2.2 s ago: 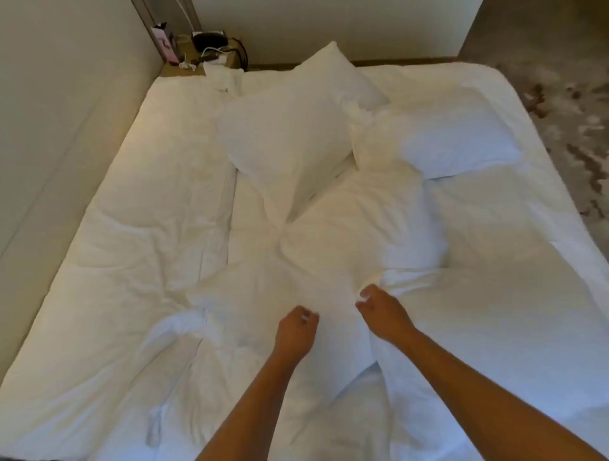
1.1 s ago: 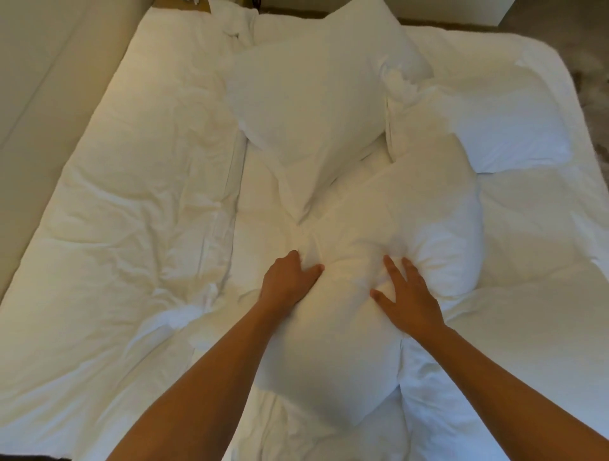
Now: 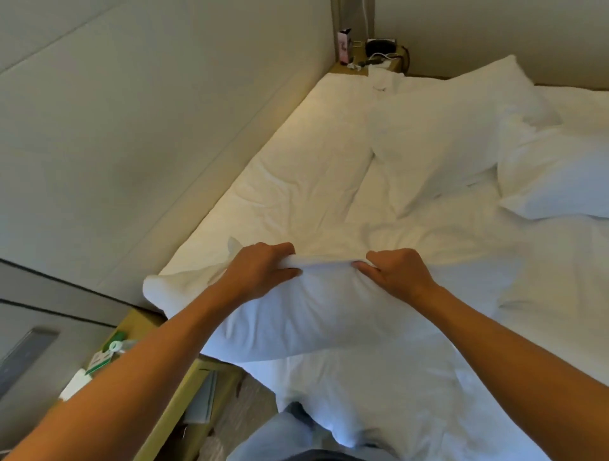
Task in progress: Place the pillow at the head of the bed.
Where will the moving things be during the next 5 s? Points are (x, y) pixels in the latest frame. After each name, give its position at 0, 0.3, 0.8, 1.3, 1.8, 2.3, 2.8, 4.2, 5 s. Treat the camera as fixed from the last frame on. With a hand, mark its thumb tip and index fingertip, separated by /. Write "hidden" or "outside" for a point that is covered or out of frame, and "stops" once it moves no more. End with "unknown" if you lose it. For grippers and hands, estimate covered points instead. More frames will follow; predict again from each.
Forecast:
large white pillow: (328, 304) (273, 301) (217, 306) (217, 297) (233, 283) (236, 279) (227, 271) (177, 199) (165, 191)
left hand: (301, 268)/(290, 260) (239, 252)/(226, 247) (185, 261)/(186, 260) (185, 246)/(186, 245) (193, 235)/(196, 236) (196, 234)/(193, 240) (192, 221)/(189, 226) (83, 172)/(80, 186) (125, 189)/(126, 197)
right hand: (358, 259)/(383, 272) (301, 246)/(326, 255) (243, 266)/(262, 275) (260, 258)/(288, 265) (289, 241)/(296, 246) (299, 235)/(305, 243) (298, 218)/(303, 219) (237, 118)/(237, 120) (222, 142)/(228, 145)

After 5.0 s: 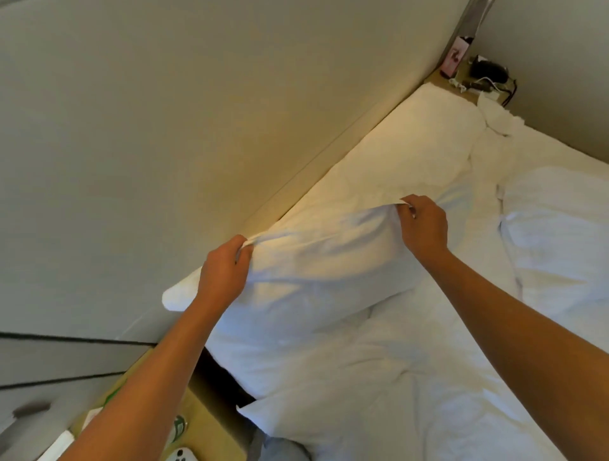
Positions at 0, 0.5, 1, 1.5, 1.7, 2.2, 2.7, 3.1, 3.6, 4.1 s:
large white pillow: (319, 271) (313, 267) (309, 263) (318, 250) (322, 256) (301, 240) (299, 219) (286, 212) (293, 204) (293, 204)
left hand: (245, 245)/(245, 259) (233, 220)/(230, 233) (242, 230)/(243, 244) (256, 217)/(263, 231) (261, 227)/(265, 245) (212, 183)/(219, 198) (276, 218)/(254, 192) (296, 262)/(283, 234) (340, 295)/(329, 273) outside/(497, 432)
right hand: (405, 204)/(402, 205) (389, 195)/(392, 182) (421, 171)/(417, 179) (458, 156)/(447, 164) (453, 145)/(443, 153) (375, 103)/(371, 116) (328, 183)/(328, 164) (327, 242)/(328, 219) (391, 317)/(395, 295) outside

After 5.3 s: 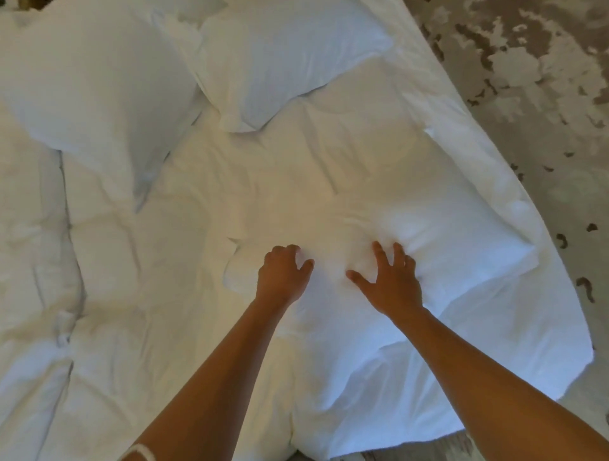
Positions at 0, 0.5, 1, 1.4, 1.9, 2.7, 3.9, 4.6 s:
smaller white pillow: (390, 257) (386, 257) (387, 260) (382, 271) (317, 302) (193, 427) outside (21, 454)
left hand: (309, 259)/(297, 249) (320, 222)/(299, 221) (322, 224)/(295, 221) (333, 250)/(307, 249) (272, 344)/(252, 316) outside outside outside
right hand: (349, 272)/(378, 242) (340, 268)/(363, 242) (337, 265)/(360, 242) (348, 290)/(372, 254) (308, 328)/(335, 268) outside outside outside/(5, 431)

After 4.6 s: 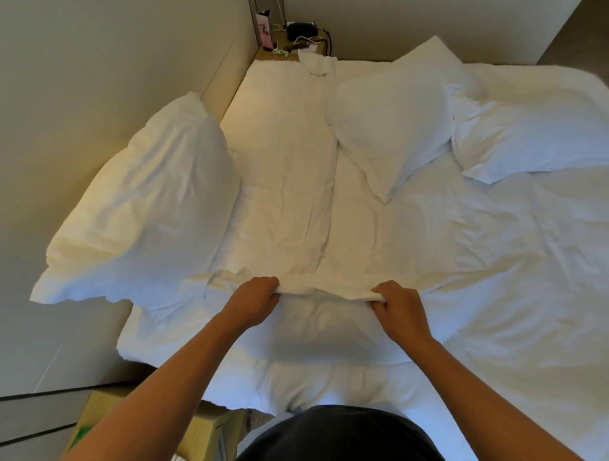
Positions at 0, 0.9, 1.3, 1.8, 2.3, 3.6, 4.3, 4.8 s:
smaller white pillow: (338, 318) (320, 293) (275, 281) (248, 297) (234, 299) (254, 268) (228, 253) (204, 217)
left hand: (278, 290)/(273, 294) (244, 250)/(245, 258) (198, 269)/(202, 281) (193, 300)/(183, 309) (182, 290)/(172, 300) (170, 279)/(178, 283) (136, 262)/(147, 272) (155, 253)/(164, 264)
right hand: (376, 298)/(376, 296) (375, 233)/(372, 233) (327, 216)/(324, 219) (290, 235)/(303, 237) (296, 233)/(302, 235) (297, 205)/(305, 212) (269, 171)/(268, 175) (239, 144)/(241, 147)

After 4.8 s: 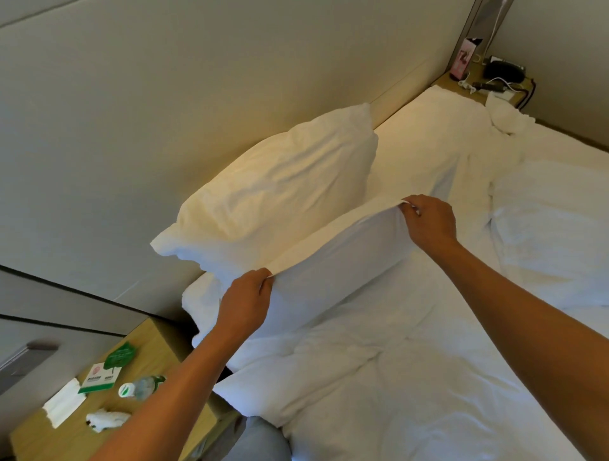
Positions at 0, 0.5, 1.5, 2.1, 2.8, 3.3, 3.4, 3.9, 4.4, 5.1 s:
smaller white pillow: (333, 266) (333, 250) (318, 241) (311, 237) (303, 215) (300, 219) (298, 217) (304, 240) hidden hidden
left hand: (268, 273)/(269, 288) (273, 249)/(275, 263) (289, 244)/(275, 223) (289, 284)/(302, 259) (279, 271)/(288, 235) (283, 273)/(288, 248) (283, 275)/(287, 251) (342, 326)/(346, 326) outside unknown
right hand: (405, 200)/(403, 201) (389, 177)/(387, 185) (355, 217)/(372, 198) (327, 253)/(364, 254) (311, 226)/(343, 231) (308, 253)/(326, 249) (307, 263)/(325, 258) (392, 379)/(397, 381) outside unknown

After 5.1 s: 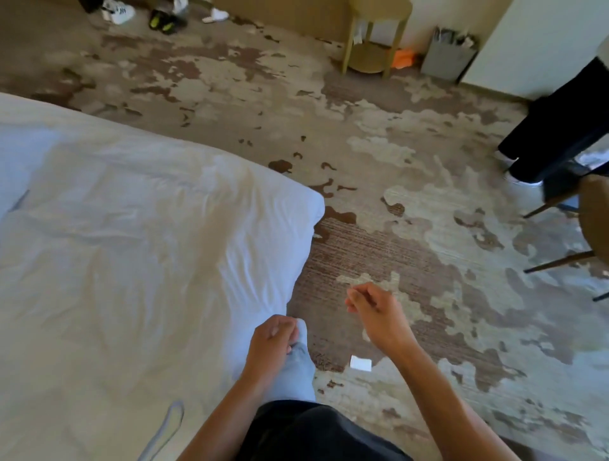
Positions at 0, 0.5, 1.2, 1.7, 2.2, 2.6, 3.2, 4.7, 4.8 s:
left hand: (293, 326)/(297, 335) (380, 137)/(385, 145) (329, 50)/(333, 61) outside outside outside outside outside outside
right hand: (352, 291)/(348, 301) (414, 183)/(409, 187) (348, 44)/(347, 46) outside/(293, 1) outside outside outside outside outside

